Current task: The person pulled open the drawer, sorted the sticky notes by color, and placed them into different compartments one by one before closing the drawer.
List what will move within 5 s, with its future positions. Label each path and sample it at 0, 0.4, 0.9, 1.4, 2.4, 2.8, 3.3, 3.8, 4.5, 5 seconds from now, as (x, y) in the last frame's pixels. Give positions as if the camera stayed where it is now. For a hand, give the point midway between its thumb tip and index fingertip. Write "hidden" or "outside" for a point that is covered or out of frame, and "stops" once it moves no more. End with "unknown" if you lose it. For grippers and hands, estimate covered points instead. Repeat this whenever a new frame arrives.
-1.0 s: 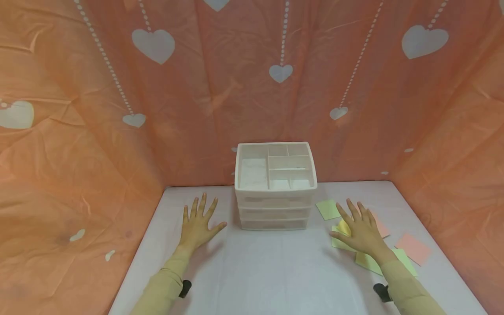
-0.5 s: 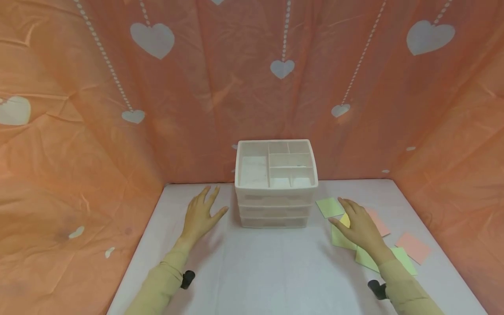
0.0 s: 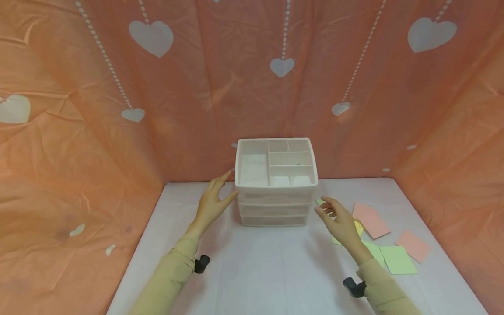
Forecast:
clear plastic drawer: (276, 197) (276, 197) (276, 197) (275, 197) (276, 197) (275, 199) (275, 204) (276, 209) (276, 216) (277, 217)
right hand: (315, 204) (292, 206) (276, 204) (272, 201) (275, 204) (275, 207) (277, 213) (279, 224) (279, 237) (281, 239)

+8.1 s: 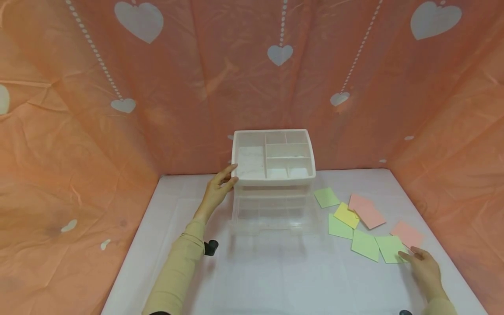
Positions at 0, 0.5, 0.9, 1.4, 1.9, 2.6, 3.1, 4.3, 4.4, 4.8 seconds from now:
green sticky note pad: (392, 249) (393, 249) (393, 250) (394, 251) (396, 246) (392, 230) (381, 221) (337, 199) (331, 197) (314, 192)
right hand: (404, 250) (403, 257) (402, 259) (406, 258) (408, 252) (405, 238) (395, 225) (353, 201) (348, 199) (330, 191)

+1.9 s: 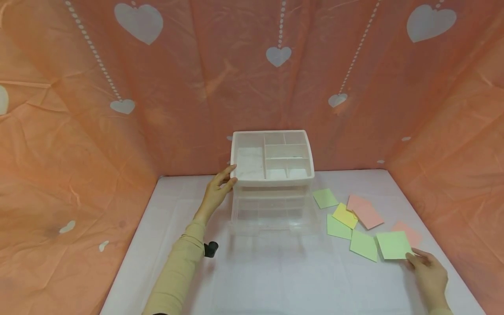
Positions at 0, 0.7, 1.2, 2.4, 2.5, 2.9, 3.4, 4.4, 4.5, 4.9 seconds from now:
green sticky note pad: (394, 245) (390, 230) (379, 220) (335, 199) (330, 197) (313, 192) (286, 189) (255, 208) (254, 208) (251, 211)
right hand: (406, 252) (403, 237) (393, 225) (351, 201) (346, 199) (328, 191) (300, 186) (262, 195) (261, 196) (258, 199)

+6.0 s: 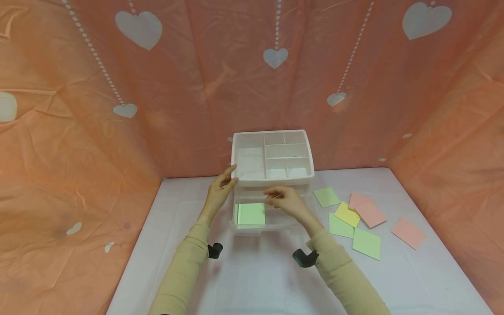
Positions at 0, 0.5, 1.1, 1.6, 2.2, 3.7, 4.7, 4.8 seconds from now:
right hand: (262, 197) (278, 189) (320, 189) (350, 203) (365, 225) (374, 245) (380, 241) (380, 239)

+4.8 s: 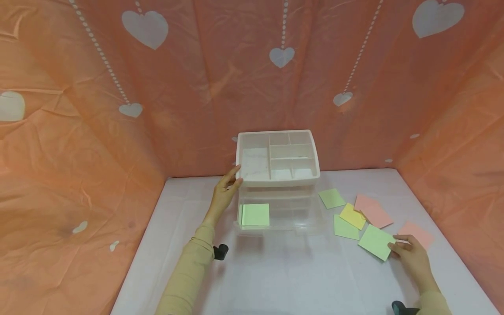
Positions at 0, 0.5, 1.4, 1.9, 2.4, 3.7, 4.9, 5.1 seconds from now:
green sticky note pad: (377, 242) (374, 228) (354, 203) (327, 196) (292, 197) (276, 211) stops
right hand: (386, 242) (386, 227) (369, 202) (339, 190) (303, 189) (282, 203) (292, 195) (305, 190)

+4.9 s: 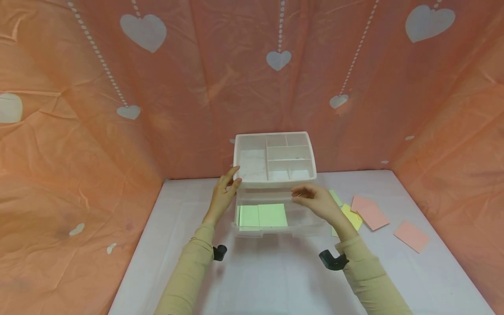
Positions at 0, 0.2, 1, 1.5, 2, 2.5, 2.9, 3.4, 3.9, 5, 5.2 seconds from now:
green sticky note pad: (335, 232) (335, 232) (335, 232) (335, 232) (335, 232) (342, 227) (343, 226) (342, 226) (342, 226) (343, 231) (346, 234)
right hand: (289, 196) (302, 191) (337, 204) (347, 224) (350, 238) (351, 237) (350, 238) (351, 237) (347, 240) (355, 238) (358, 240)

